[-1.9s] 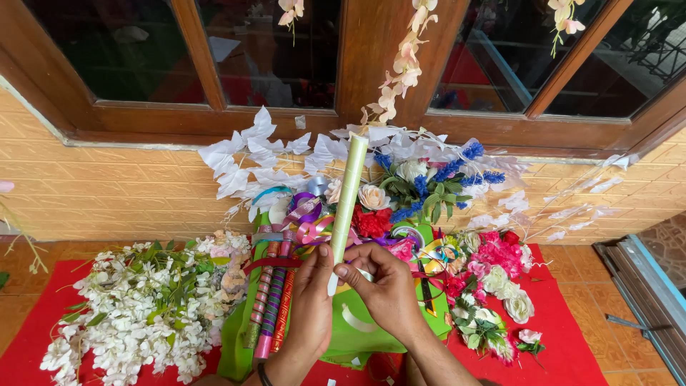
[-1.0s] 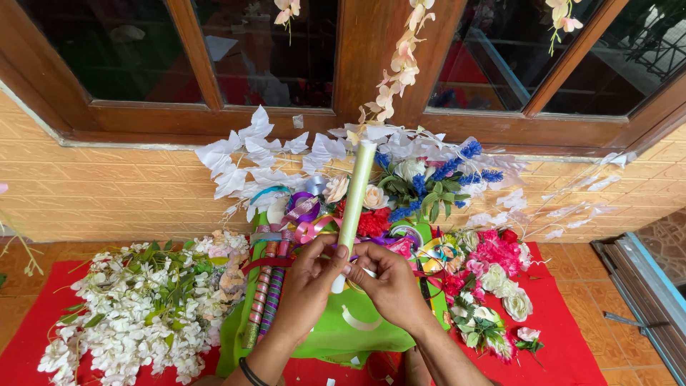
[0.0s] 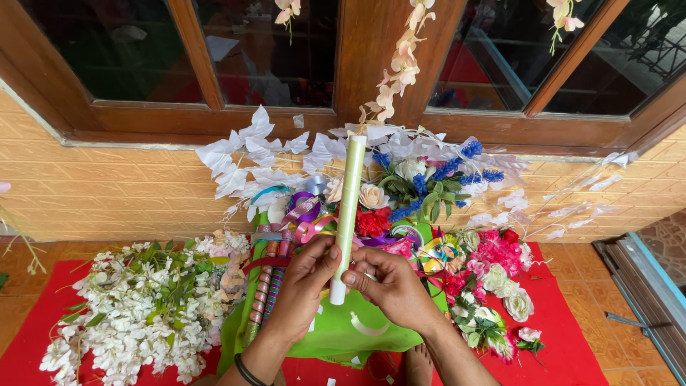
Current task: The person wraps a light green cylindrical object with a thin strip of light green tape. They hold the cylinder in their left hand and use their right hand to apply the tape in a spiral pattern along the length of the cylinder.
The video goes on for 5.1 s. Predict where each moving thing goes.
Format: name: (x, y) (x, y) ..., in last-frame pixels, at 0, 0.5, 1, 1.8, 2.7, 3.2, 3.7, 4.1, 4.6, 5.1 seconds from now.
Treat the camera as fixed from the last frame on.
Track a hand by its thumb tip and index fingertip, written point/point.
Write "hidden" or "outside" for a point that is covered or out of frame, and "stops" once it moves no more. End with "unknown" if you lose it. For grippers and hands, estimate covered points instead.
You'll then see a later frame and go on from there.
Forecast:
light green wrapped tube: (347, 218) (344, 221) (341, 221) (336, 219) (340, 223) (332, 224) stops
thin light green ribbon strip: (364, 328) (361, 329) (366, 330) (366, 325) (369, 340) (369, 342) (368, 334) (375, 337) (368, 331) (376, 334)
left hand: (340, 252)/(356, 246) (342, 250)/(346, 245) (339, 248)/(351, 244) (339, 250)/(347, 243) (338, 248)/(349, 234) (338, 247)/(345, 246) (332, 244)/(344, 222) (332, 245)/(350, 227) (349, 252)/(348, 244) (339, 250)/(346, 232)
right hand: (344, 275)/(335, 263) (337, 278)/(334, 267) (341, 280)/(336, 268) (342, 277)/(338, 265) (339, 281)/(336, 276) (336, 283)/(333, 279) (338, 284)/(335, 276) stops

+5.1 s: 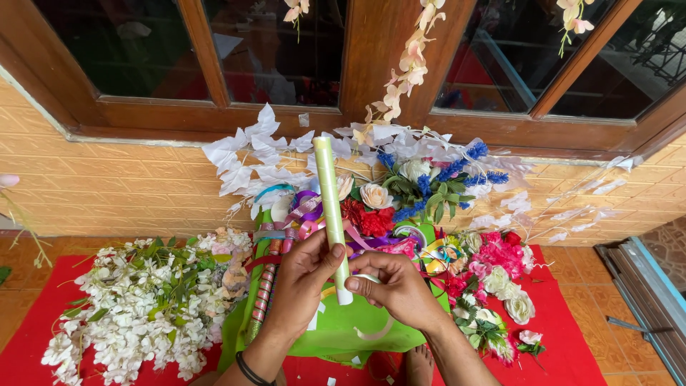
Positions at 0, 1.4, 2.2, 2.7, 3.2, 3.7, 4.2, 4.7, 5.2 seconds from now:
thin light green ribbon strip: (378, 333) (379, 327) (378, 324) (380, 321) (386, 320) (387, 324) (375, 321) (380, 317) (382, 314)
left hand: (343, 249)/(350, 231) (340, 248)/(356, 225) (340, 247)/(344, 232) (337, 244)/(343, 224) (339, 247)/(343, 218) (337, 245)/(348, 221) (350, 251)/(352, 238) (346, 250)/(355, 244) (345, 253)/(353, 224)

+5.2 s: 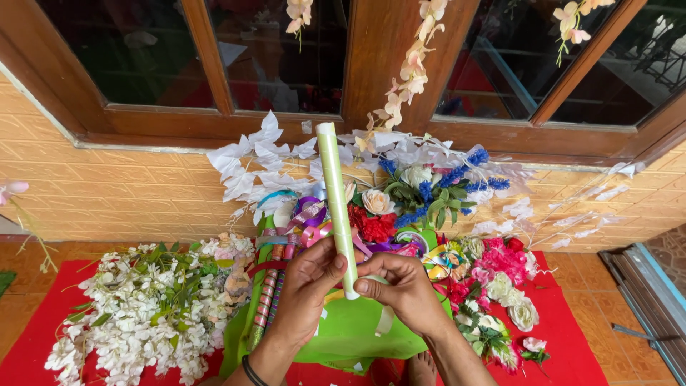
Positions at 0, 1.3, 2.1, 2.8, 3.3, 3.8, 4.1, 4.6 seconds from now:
thin light green ribbon strip: (385, 320) (389, 318) (385, 314) (390, 311) (380, 275) (383, 271) (385, 275) (385, 278)
left hand: (347, 259)/(355, 230) (343, 258)/(359, 235) (352, 258)/(361, 244) (348, 254)/(354, 224) (351, 257)/(362, 246) (355, 257)/(360, 245) (355, 260)/(359, 231) (348, 256)/(358, 227)
right hand: (355, 285)/(353, 276) (354, 287)/(352, 283) (354, 277)/(349, 275) (356, 273)/(350, 275) (357, 273)/(354, 273) (362, 270)/(358, 270) (362, 272)/(366, 277) (360, 276)/(366, 282)

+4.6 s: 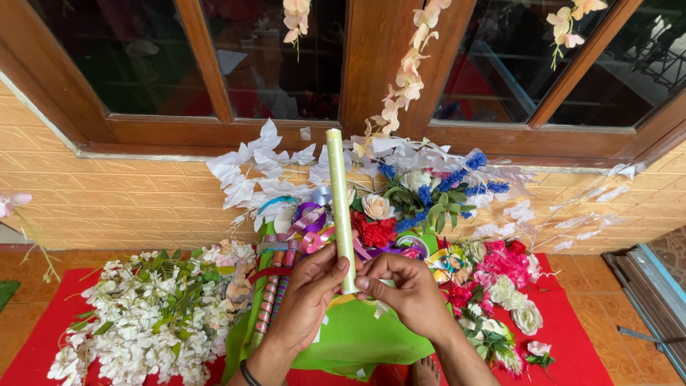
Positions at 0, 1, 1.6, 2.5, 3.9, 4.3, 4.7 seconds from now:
light green wrapped tube: (341, 211) (343, 212) (353, 214) (342, 215) (332, 207) (322, 203) (320, 205)
thin light green ribbon strip: (385, 284) (381, 308) (376, 312) (371, 289) (382, 284) stops
left hand: (347, 262)/(357, 234) (344, 262)/(359, 235) (346, 265)/(361, 243) (345, 260)/(345, 233) (345, 261)/(350, 242) (341, 256)/(341, 236) (343, 257)/(337, 241)
right hand: (359, 283)/(365, 288) (357, 284)/(367, 290) (356, 289)/(350, 282) (345, 288)/(353, 290) (357, 284)/(366, 288) (352, 280)/(360, 286) (354, 278)/(363, 286)

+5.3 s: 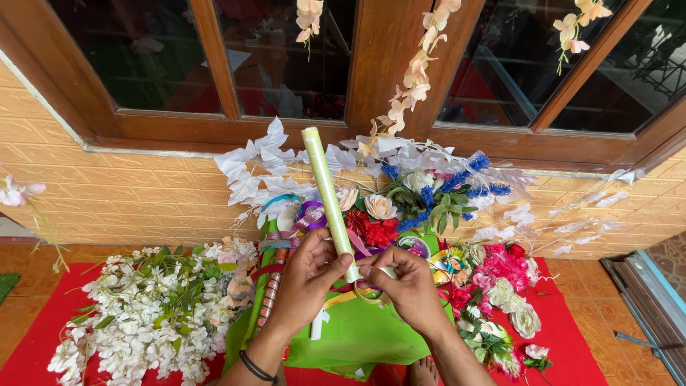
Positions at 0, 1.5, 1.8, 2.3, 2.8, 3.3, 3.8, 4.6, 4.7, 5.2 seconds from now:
left hand: (350, 257)/(345, 240) (357, 270)/(356, 229) (362, 274)/(349, 225) (362, 274)/(356, 224) (364, 272)/(354, 221) (353, 261)/(351, 227) (350, 258)/(343, 237) (350, 261)/(344, 229) (350, 260)/(345, 229) (351, 262)/(350, 230)
right hand: (365, 269)/(373, 277) (365, 281)/(377, 283) (362, 278)/(375, 283) (365, 285)/(374, 286) (364, 281)/(374, 283) stops

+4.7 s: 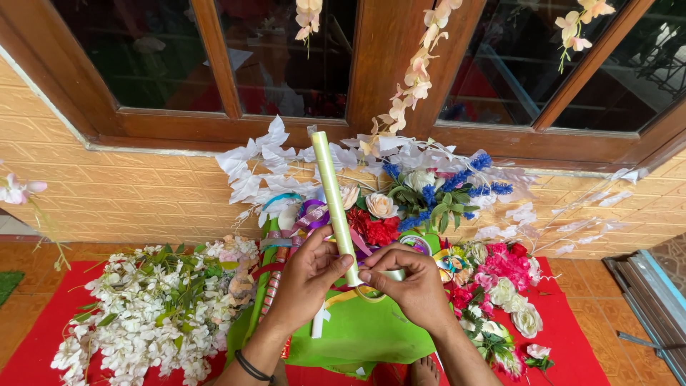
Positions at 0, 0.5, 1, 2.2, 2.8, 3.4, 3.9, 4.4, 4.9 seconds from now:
light green wrapped tube: (337, 209) (340, 210) (344, 209) (351, 214) (356, 215) (360, 217) (363, 220) stops
left hand: (351, 259)/(346, 228) (352, 261)/(351, 229) (352, 259)/(359, 225) (352, 257)/(363, 231) (352, 259)/(369, 239) (352, 258)/(371, 239) (351, 260)/(371, 245) (347, 257)/(362, 232) (360, 262)/(367, 235)
right hand: (361, 275)/(368, 277) (362, 277)/(368, 278) (364, 281)/(369, 282) (358, 287)/(356, 286) (360, 292)/(363, 291) (363, 293)/(372, 290) (363, 295)/(371, 291) (358, 290)/(371, 294) (357, 295)/(359, 296)

